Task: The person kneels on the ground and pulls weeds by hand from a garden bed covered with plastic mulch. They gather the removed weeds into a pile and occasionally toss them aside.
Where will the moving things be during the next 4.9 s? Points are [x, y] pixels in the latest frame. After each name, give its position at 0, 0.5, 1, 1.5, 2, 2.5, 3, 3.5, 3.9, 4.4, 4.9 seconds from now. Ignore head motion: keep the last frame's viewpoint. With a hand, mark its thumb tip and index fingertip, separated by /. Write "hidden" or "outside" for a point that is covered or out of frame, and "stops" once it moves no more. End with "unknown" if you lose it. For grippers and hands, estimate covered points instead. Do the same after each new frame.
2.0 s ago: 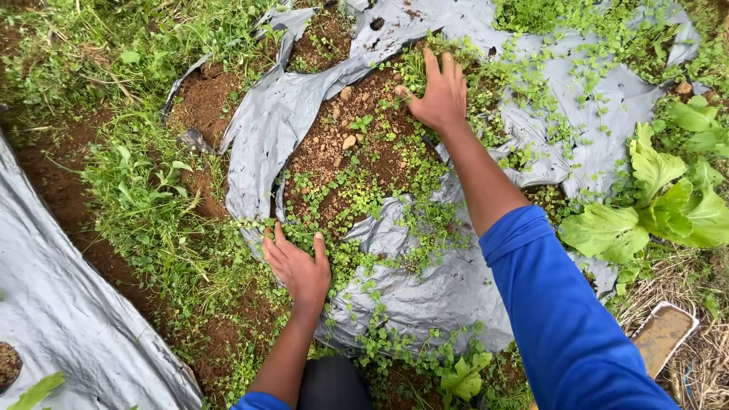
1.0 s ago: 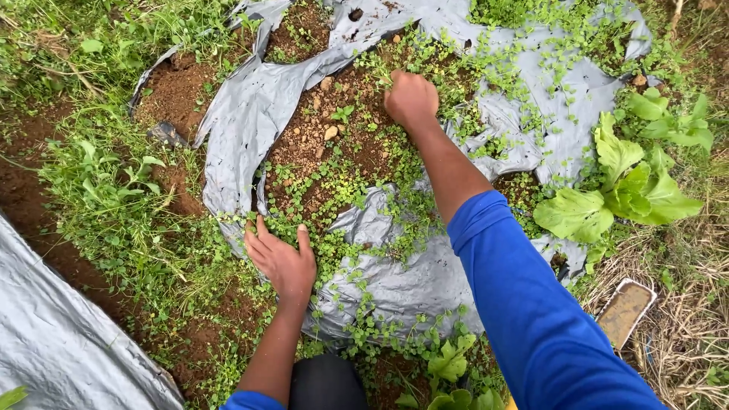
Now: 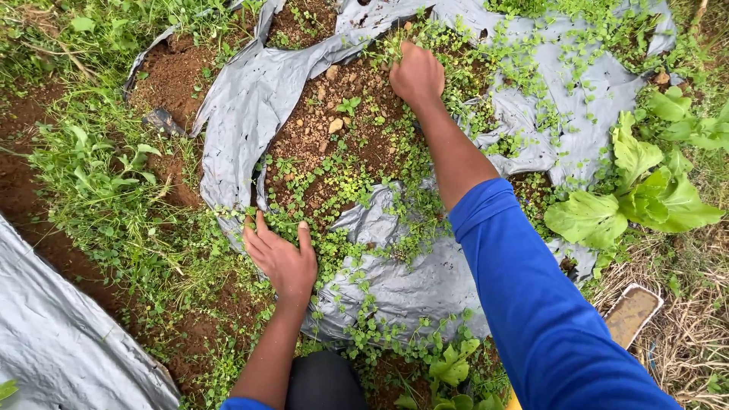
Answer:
clump of small-leaved weeds: [398, 50] [388, 62] [361, 106] [359, 149] [362, 158] [345, 141] [320, 161] [433, 174] [415, 253] [266, 403] [297, 391]
small tuft of green weeds: hidden hidden hidden [279, 202] [279, 202] [279, 202] [281, 211] [297, 204] [286, 201] outside [204, 264]
left hand: [301, 220]/[256, 213] [299, 219]/[255, 212] [297, 220]/[257, 211] [294, 222]/[265, 207] [294, 227]/[294, 216] [296, 219]/[287, 212] [294, 228]/[295, 217] [312, 223]/[316, 217] [294, 222]/[300, 220] outside [331, 246]/[305, 212]
right hand: [401, 64]/[399, 66] [390, 77]/[390, 73] [358, 137]/[373, 106] [329, 190]/[361, 160] [361, 190]/[369, 180] [346, 169]/[343, 177] [317, 176]/[316, 171] [426, 171]/[420, 184] [378, 272]/[388, 244] outside [424, 281]/[415, 247]

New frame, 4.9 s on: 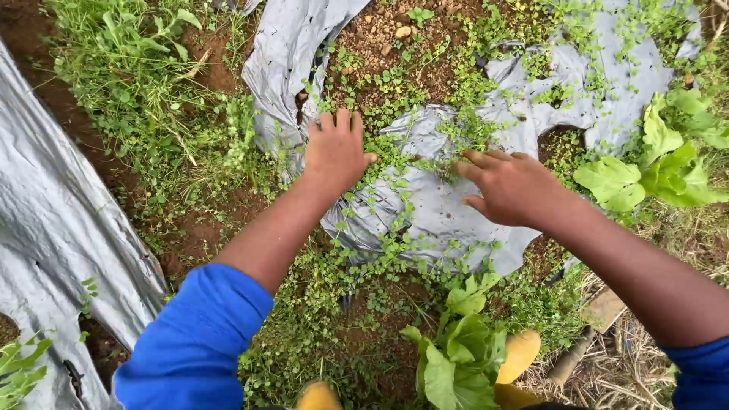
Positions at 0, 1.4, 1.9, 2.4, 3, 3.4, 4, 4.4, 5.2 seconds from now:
handful of clover-like weeds: [359, 128] [367, 145] [366, 148] [350, 117] [406, 166] [454, 143] [456, 86] [529, 124] [500, 161]
handful of weeds with soil: [469, 159] [485, 133] [483, 129] [529, 93] [488, 128] [530, 101] [567, 183] [568, 192] [574, 242]
left hand: [374, 156]/[353, 116] [358, 150]/[355, 156] [369, 147]/[360, 152] [353, 107]/[356, 121] [414, 177]/[417, 152] [432, 143]/[440, 136] [438, 91]/[442, 80] [519, 123]/[522, 113] [488, 164]/[502, 151]
right hand: [464, 202]/[459, 170] [482, 148]/[487, 125] [482, 131]/[484, 135] [523, 86]/[524, 87] [492, 130]/[483, 126] [503, 104]/[502, 105] [549, 193]/[559, 172] [568, 207]/[565, 201] [556, 241]/[564, 252]

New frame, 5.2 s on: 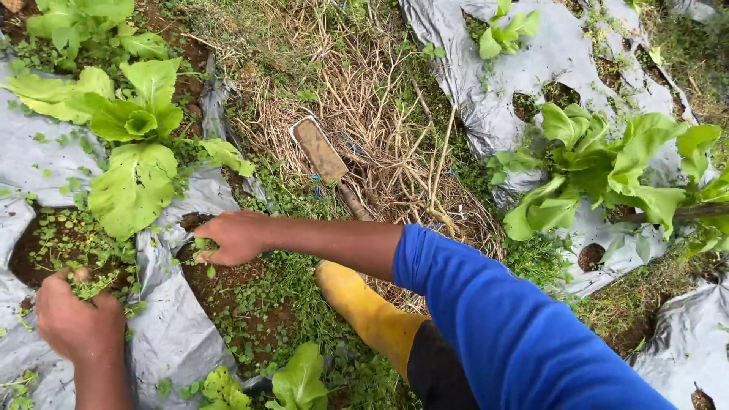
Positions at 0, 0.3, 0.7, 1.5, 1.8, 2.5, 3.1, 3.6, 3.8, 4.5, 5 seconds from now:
handful of clover-like weeds: [91, 285] [118, 267] [113, 278] outside outside outside outside outside outside outside outside
handful of weeds with soil: [204, 246] [195, 256] [198, 262] [120, 269] [115, 280] outside outside outside outside outside hidden
left hand: [91, 302]/[73, 283] [121, 276]/[96, 253] [111, 287]/[95, 275] outside outside outside outside outside outside outside outside
right hand: [201, 263]/[217, 255] [200, 270]/[209, 263] [209, 273]/[215, 267] [144, 273]/[98, 257] [129, 278]/[114, 272] outside outside outside outside outside unknown

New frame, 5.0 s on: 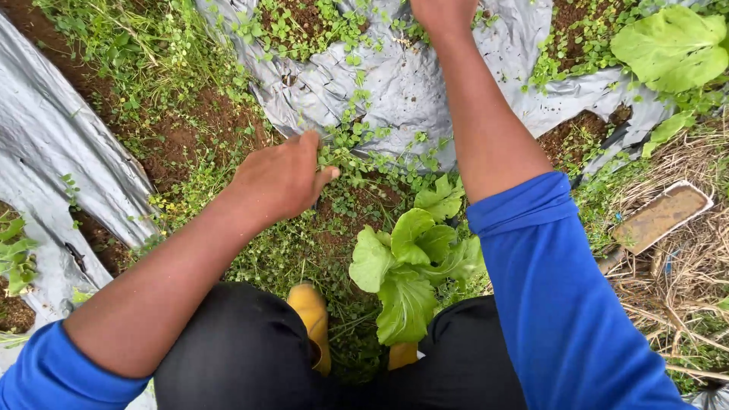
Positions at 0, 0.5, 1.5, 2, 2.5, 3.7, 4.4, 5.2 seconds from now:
handful of clover-like weeds: [330, 157] [349, 164] [331, 218] hidden hidden hidden hidden hidden
handful of weeds with soil: hidden hidden [374, 118] [384, 96] hidden hidden hidden hidden
few leafy weed sprigs: hidden hidden hidden [298, 191] [305, 217] [365, 210] hidden hidden
left hand: [329, 169]/[311, 150] [340, 167]/[330, 173] [337, 229]/[318, 244] [330, 215]/[292, 181] [316, 213]/[307, 205] [365, 208]/[358, 220] [267, 140]/[222, 110] [423, 170]/[421, 174]

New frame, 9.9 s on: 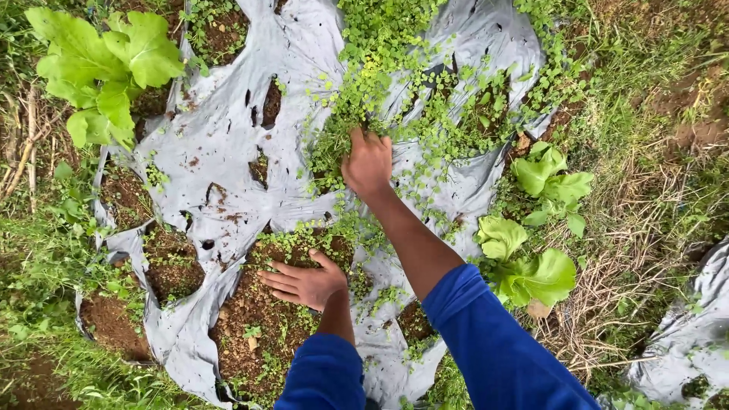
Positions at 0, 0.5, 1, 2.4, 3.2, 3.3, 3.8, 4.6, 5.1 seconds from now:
dense bunch of green weeds: [336, 146] [325, 145] [326, 143] [323, 178] [339, 136] [337, 128] [333, 120] [317, 148] [316, 164]
right hand: [352, 154]/[351, 145] [333, 158]/[336, 110] [331, 155]/[334, 149] [334, 189]/[323, 169] [327, 150]/[359, 119] [328, 149]/[358, 115] [326, 135]/[356, 108] [322, 161]/[332, 142] [328, 181]/[326, 158]

